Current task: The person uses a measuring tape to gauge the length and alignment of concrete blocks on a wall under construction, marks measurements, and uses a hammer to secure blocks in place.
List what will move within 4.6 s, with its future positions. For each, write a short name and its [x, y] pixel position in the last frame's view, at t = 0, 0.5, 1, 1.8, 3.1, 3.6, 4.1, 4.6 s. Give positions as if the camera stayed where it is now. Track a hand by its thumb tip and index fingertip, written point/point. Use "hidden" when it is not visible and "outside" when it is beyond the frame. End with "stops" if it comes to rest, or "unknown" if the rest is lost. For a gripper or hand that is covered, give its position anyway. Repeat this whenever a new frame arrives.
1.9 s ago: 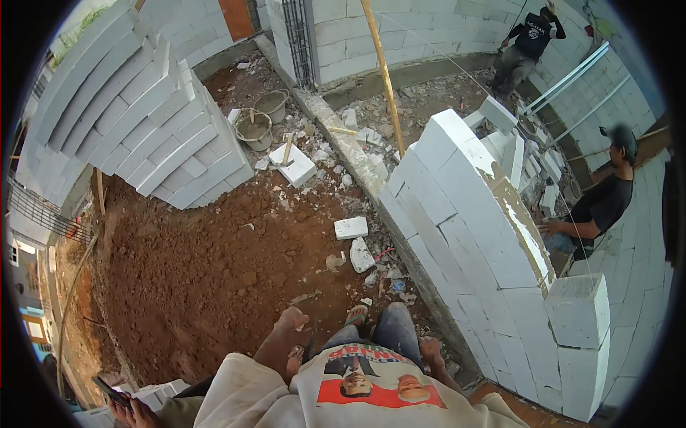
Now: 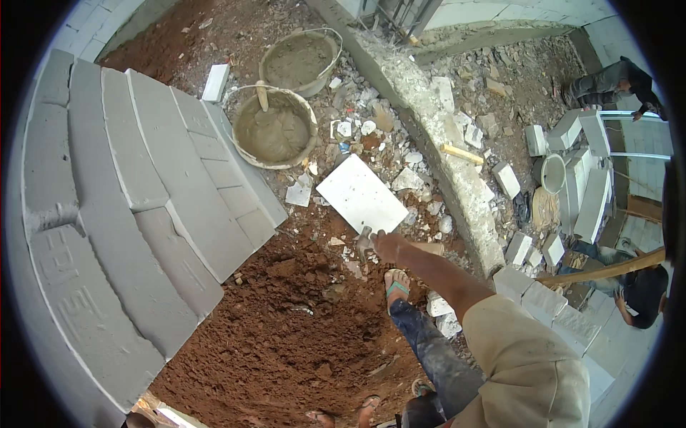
claw hammer with wooden handle: [392, 246] [535, 389] outside outside outside hidden hidden hidden
right hand: [381, 248]/[376, 239] [475, 347]/[476, 339] [417, 427]/[411, 424] [432, 420]/[422, 417] outside outside unknown

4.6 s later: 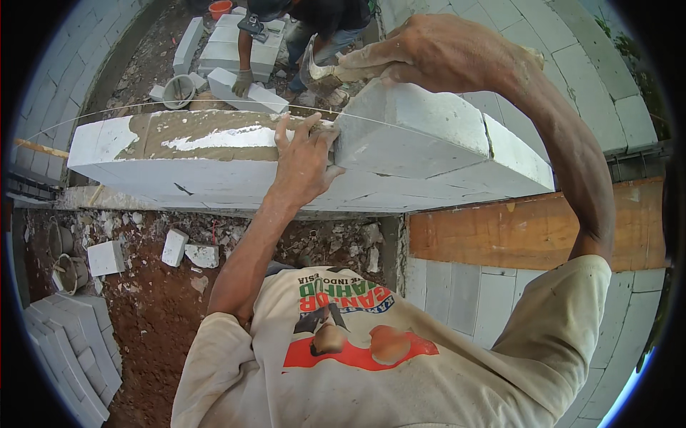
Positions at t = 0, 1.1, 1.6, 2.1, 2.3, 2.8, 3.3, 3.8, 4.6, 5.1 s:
claw hammer with wooden handle: [348, 71] [328, 69] [293, 97] [332, 93] [400, 9] [540, 124] [477, 127] [534, 107] [512, 145] [427, 263]
left hand: [341, 172]/[338, 127] [357, 184]/[352, 146] [396, 216]/[378, 177] [380, 214]/[369, 177] [364, 174]/[343, 114] [378, 158]/[367, 76] [383, 161]/[369, 78] [376, 160]/[367, 78] [364, 155]/[357, 76] [344, 164]/[345, 87]
right hand: [388, 77]/[352, 61] [365, 63]/[323, 53] [334, 74]/[336, 74] [368, 79]/[343, 76] [436, 59]/[414, 22] [529, 165]/[542, 128] [487, 176]/[498, 127] [516, 154]/[533, 110] [505, 185]/[521, 146] [413, 252]/[421, 249]

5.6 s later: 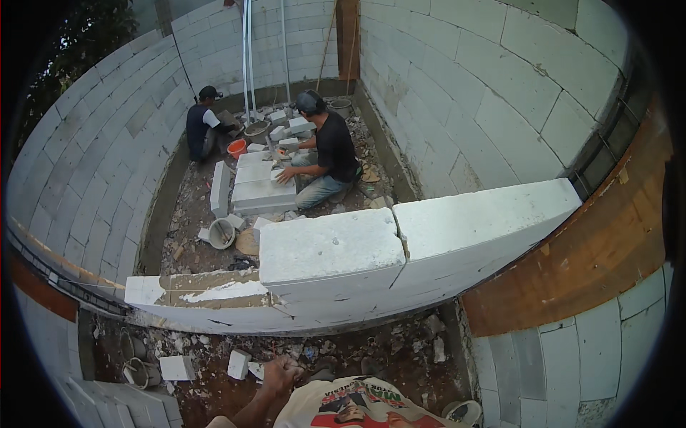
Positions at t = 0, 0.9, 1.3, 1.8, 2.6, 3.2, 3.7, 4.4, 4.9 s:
claw hammer with wooden handle: hidden hidden hidden hidden [248, 376] [231, 377] [186, 371] [187, 372] [178, 371]
left hand: [302, 371]/[297, 369] [308, 423]/[313, 425] outside outside outside [169, 411]/[169, 412] [159, 408]/[157, 408] [163, 404]/[163, 406] [161, 401]/[163, 406]
right hand: [412, 388]/[416, 393] [412, 370]/[404, 351] [365, 360]/[365, 352] [306, 383]/[312, 378] [246, 387]/[253, 380] [225, 390]/[233, 383] [178, 377]/[185, 372] [187, 376]/[187, 368] [133, 387]/[137, 380]

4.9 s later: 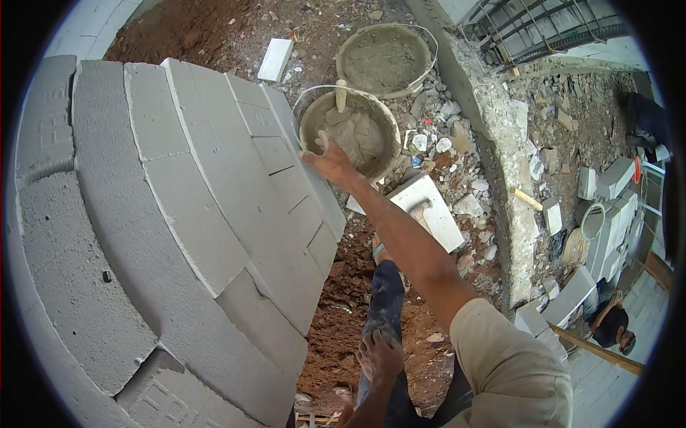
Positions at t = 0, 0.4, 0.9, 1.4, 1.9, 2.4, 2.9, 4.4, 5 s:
fuller bucket of wet mortar: [349, 134] [349, 136] [454, 264] [496, 319] [498, 312] [490, 304] stops
mortar trowel with wooden handle: [341, 104] [341, 104] [341, 104] [341, 104] [341, 104] [341, 104] [488, 291] [482, 363] outside
left hand: [396, 341]/[378, 330] [392, 341]/[375, 331] [383, 324]/[371, 314] [383, 334]/[372, 323] [380, 342]/[372, 328] [378, 341]/[373, 327] [372, 343]/[368, 328] [383, 327]/[383, 302] [483, 335]/[479, 322]
right hand: [304, 157]/[323, 137] [348, 134]/[343, 144] [453, 305]/[457, 322] [500, 330]/[494, 339] [514, 330]/[504, 335] [502, 335]/[506, 338] [492, 293]/[496, 286] [464, 382]/[460, 379] outside

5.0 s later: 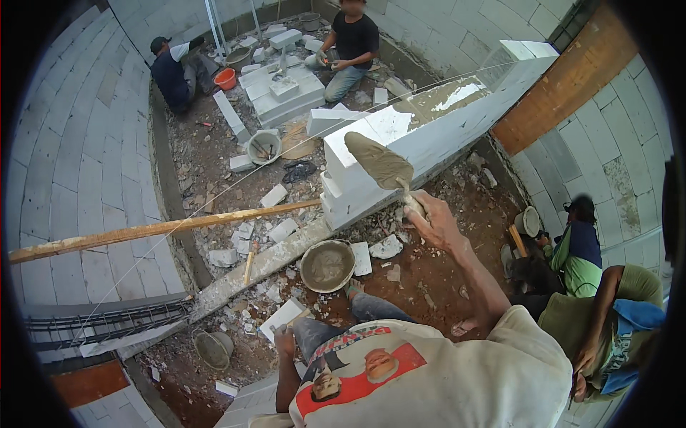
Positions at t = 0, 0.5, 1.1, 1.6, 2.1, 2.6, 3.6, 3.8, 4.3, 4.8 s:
mortar trowel with wooden handle: [390, 171] [379, 135] [379, 198] [387, 159] [379, 208] [400, 164] [369, 151] [371, 160] [387, 249] [413, 309]
left hand: [290, 329]/[290, 327] [289, 336]/[288, 339] [275, 325]/[274, 330] [287, 324]/[286, 327] [291, 336]/[290, 340] [297, 314]/[294, 313] [295, 326]/[298, 331] [296, 328]/[296, 332] [299, 330]/[296, 333] [304, 315]/[299, 313]
right hand: [411, 211]/[410, 201] [413, 161]/[407, 149] [403, 227]/[400, 202] [397, 182]/[388, 189] [398, 225]/[406, 235] [416, 181]/[428, 175] [382, 160]/[391, 178] [386, 168]/[395, 185] [399, 266]/[403, 274] [415, 320]/[419, 319]

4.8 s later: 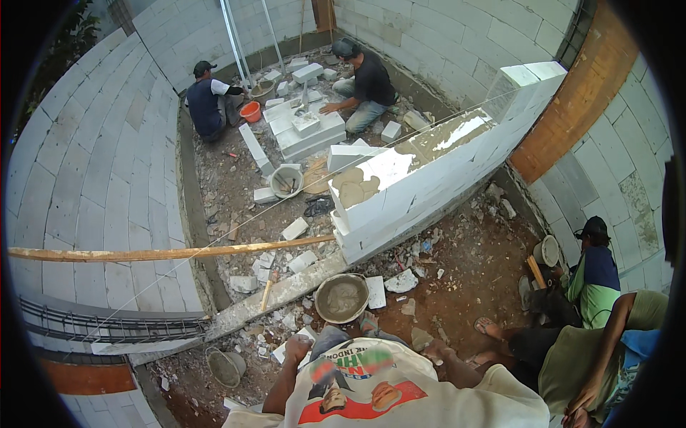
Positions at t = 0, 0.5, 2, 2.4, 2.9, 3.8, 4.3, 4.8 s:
mortar trowel with wooden handle: [423, 342] [419, 319] [347, 314] stops
left hand: [312, 342]/[308, 340] [312, 232]/[305, 222] [294, 379]/[292, 379] [301, 263]/[296, 250] [294, 180]/[294, 178] [298, 178]/[297, 180] [296, 177]/[294, 179] [295, 186]/[295, 187]
right hand: [422, 353]/[427, 353] [420, 334]/[425, 333] [365, 333]/[369, 336] [412, 355]/[412, 352] [430, 358]/[433, 351] [428, 364]/[430, 358] stops

